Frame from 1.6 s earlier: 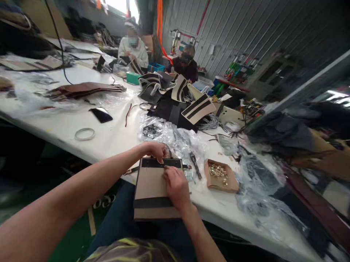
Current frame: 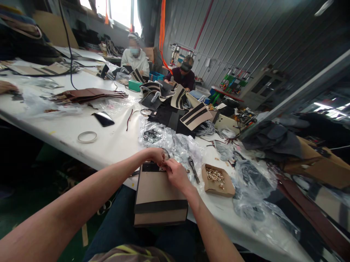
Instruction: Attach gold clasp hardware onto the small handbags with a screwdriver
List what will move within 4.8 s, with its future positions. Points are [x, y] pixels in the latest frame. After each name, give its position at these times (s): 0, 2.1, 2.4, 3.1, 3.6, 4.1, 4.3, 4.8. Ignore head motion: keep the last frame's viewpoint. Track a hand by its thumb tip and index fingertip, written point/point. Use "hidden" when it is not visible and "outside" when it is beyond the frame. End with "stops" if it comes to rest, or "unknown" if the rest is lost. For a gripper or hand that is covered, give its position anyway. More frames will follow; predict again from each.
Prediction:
dark metal screwdriver tool: [194, 170] hidden hidden hidden [183, 165] [175, 162] [174, 166] [174, 166]

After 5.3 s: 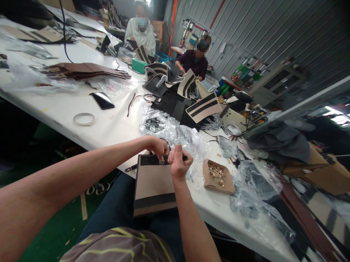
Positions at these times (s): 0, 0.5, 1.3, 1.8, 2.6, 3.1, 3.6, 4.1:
small beige and black handbag: [156, 185] [152, 166] [154, 167] [154, 172] [156, 182] stops
right hand: [178, 144]/[174, 160] [177, 146]/[174, 161] [179, 147]/[174, 162] [174, 147]/[173, 161] [178, 144]/[176, 160] [180, 141]/[177, 157] [175, 131]/[177, 148] [194, 141]/[189, 159]

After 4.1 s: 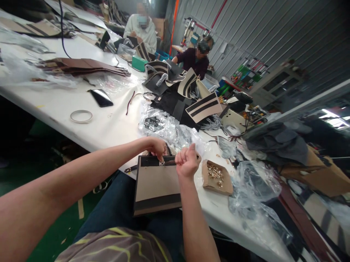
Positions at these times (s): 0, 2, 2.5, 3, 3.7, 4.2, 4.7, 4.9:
dark metal screwdriver tool: [180, 160] [177, 166] [169, 159] [170, 158] [173, 160] [163, 149] [177, 161] [197, 163]
right hand: [195, 144]/[189, 162] [184, 149]/[180, 165] [176, 139]/[175, 157] [176, 133]/[176, 152] [179, 135]/[177, 154] [165, 131]/[168, 149] [192, 141]/[187, 158] [197, 134]/[201, 149]

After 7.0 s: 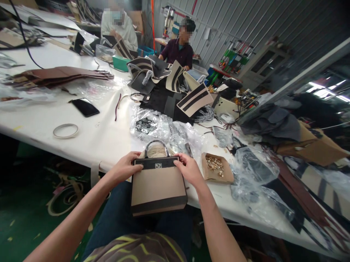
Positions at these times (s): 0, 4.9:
right hand: [175, 161]/[173, 156] [203, 172]/[199, 175]

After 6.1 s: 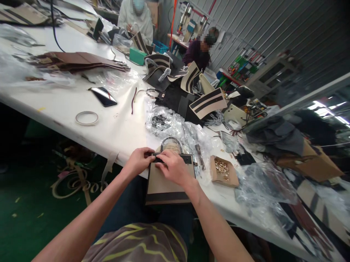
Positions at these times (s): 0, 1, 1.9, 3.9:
small beige and black handbag: [168, 182] [166, 183] [167, 184] [184, 185]
right hand: [157, 165]/[155, 159] [158, 158]/[156, 157] [158, 162]/[155, 159] [197, 160]/[196, 156]

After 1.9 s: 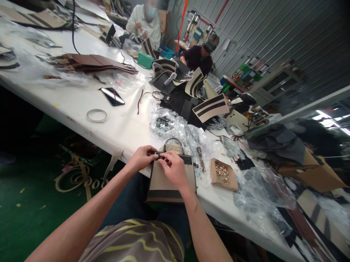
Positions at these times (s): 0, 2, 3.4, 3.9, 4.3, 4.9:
small beige and black handbag: [168, 181] [186, 183] [175, 182] stops
right hand: [162, 160]/[158, 157] [198, 160]/[198, 156] [205, 163]/[200, 160] [191, 163]/[188, 162] [193, 162]/[188, 161] [192, 160]/[189, 159]

